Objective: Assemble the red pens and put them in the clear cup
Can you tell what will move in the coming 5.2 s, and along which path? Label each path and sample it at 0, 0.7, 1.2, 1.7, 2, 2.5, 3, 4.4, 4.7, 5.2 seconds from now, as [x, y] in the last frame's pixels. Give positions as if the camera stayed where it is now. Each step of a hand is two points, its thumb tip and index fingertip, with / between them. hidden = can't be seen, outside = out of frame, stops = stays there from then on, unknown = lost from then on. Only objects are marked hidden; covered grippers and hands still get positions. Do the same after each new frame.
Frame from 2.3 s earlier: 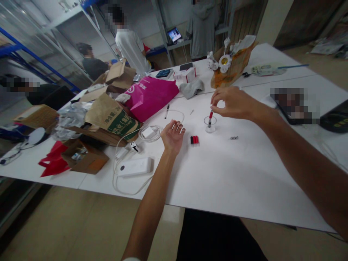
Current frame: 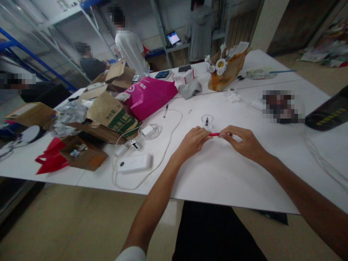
red pen barrel: [214, 134] [214, 135] [214, 135] [215, 136] [214, 136] [213, 134] [213, 134] [180, 117] [186, 118] [192, 121]
silver pen tip: [222, 134] [222, 134] [222, 135] [222, 135] [220, 135] [219, 134] [220, 134] [232, 121] [243, 121] [237, 128]
left hand: [213, 139]/[211, 138] [212, 138]/[210, 139] [210, 136]/[207, 143] [211, 134]/[209, 145] [212, 135]/[211, 142] [216, 138]/[216, 135] [215, 136]/[216, 133] [184, 118]/[179, 113] [191, 120]/[186, 114] [200, 125]/[191, 117]
right hand: [221, 135]/[221, 137] [220, 135]/[218, 136] [221, 137]/[217, 137] [220, 137]/[218, 135] [219, 138]/[219, 136] [218, 137]/[217, 135] [219, 136]/[218, 134] [232, 123]/[235, 119] [243, 121]/[244, 119] [238, 131]/[238, 129]

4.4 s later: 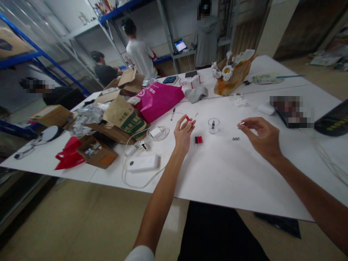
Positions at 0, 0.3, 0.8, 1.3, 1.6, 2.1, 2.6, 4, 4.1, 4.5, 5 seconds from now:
red pen barrel: [188, 119] [194, 121] [200, 124] [206, 135] [207, 137] [205, 138] stops
silver pen tip: [239, 124] [249, 124] [244, 131] [242, 135] [241, 136] stops
left hand: [192, 121]/[187, 116] [199, 123]/[194, 117] [207, 127]/[199, 119] [211, 142]/[207, 133] [210, 144]/[207, 135] [208, 146]/[206, 136] [208, 147]/[205, 137] [206, 147]/[205, 136] stops
right hand: [239, 126]/[242, 122] [250, 124]/[251, 122] [244, 134]/[245, 132] [243, 137]/[244, 134] [242, 138]/[243, 135] stops

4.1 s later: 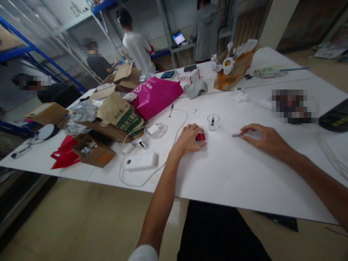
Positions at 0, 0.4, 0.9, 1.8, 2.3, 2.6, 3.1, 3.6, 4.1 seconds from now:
left hand: [205, 144]/[205, 133] [204, 143]/[204, 134] [203, 144]/[203, 134] [189, 132]/[194, 130] [191, 129]/[193, 128] [192, 127]/[192, 127] [193, 124]/[194, 124] stops
right hand: [242, 137]/[242, 133] [242, 136]/[241, 133] [241, 137]/[242, 133] [260, 125]/[262, 125] [234, 104]/[236, 102] [217, 111]/[220, 111] [213, 118]/[213, 116] stops

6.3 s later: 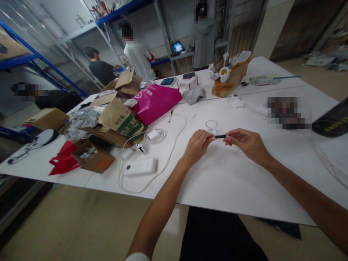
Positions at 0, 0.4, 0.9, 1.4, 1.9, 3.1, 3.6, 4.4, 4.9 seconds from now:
black pen barrel: [220, 136] [219, 136] [218, 139] [219, 139] [206, 126] [190, 123] [191, 124] [204, 141] [204, 141]
silver pen tip: [227, 136] [226, 136] [224, 138] [225, 139] [232, 131] [250, 127] [251, 126] [242, 138] [240, 139]
left hand: [216, 139]/[214, 139] [217, 141]/[215, 137] [219, 142]/[218, 140] [219, 139]/[218, 142] [203, 126]/[205, 130] [195, 124]/[190, 119] [198, 126]/[189, 120] [211, 149]/[205, 139] [211, 149]/[205, 139]
right hand: [225, 139]/[225, 137] [225, 139]/[225, 137] [223, 141]/[223, 138] [224, 142]/[223, 140] [231, 133]/[233, 129] [250, 128]/[251, 126] [250, 128]/[250, 124] [243, 140]/[243, 140] [242, 141]/[240, 141]

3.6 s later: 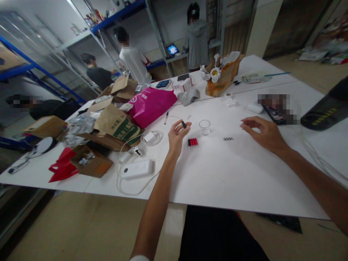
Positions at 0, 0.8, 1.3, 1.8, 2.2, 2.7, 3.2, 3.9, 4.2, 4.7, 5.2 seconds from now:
black pen barrel: [184, 125] [198, 141] [198, 141] [199, 140] [199, 141] [198, 140] [198, 140] [199, 140] [200, 140] stops
silver pen tip: [241, 124] [234, 136] stops
left hand: [191, 127]/[183, 121] [206, 149]/[200, 139] [206, 148]/[199, 139] [205, 150]/[199, 138] [204, 150]/[199, 138] [203, 148]/[199, 139] [202, 148]/[199, 139] [203, 148]/[199, 138] [203, 149]/[200, 138] [206, 148]/[201, 137] [206, 147]/[202, 137]
right hand: [241, 126]/[241, 122] [235, 138]/[235, 138] stops

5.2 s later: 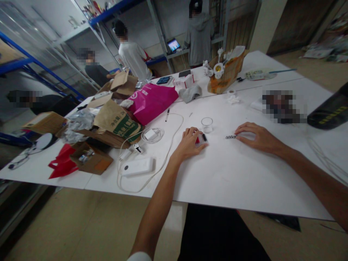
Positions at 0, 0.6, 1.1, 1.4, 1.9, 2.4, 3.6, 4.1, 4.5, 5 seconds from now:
left hand: [208, 145]/[204, 135] [205, 145]/[202, 136] [201, 146]/[200, 137] [201, 146]/[200, 137] [201, 147]/[200, 137] [201, 147]/[200, 137] [204, 145]/[200, 134] stops

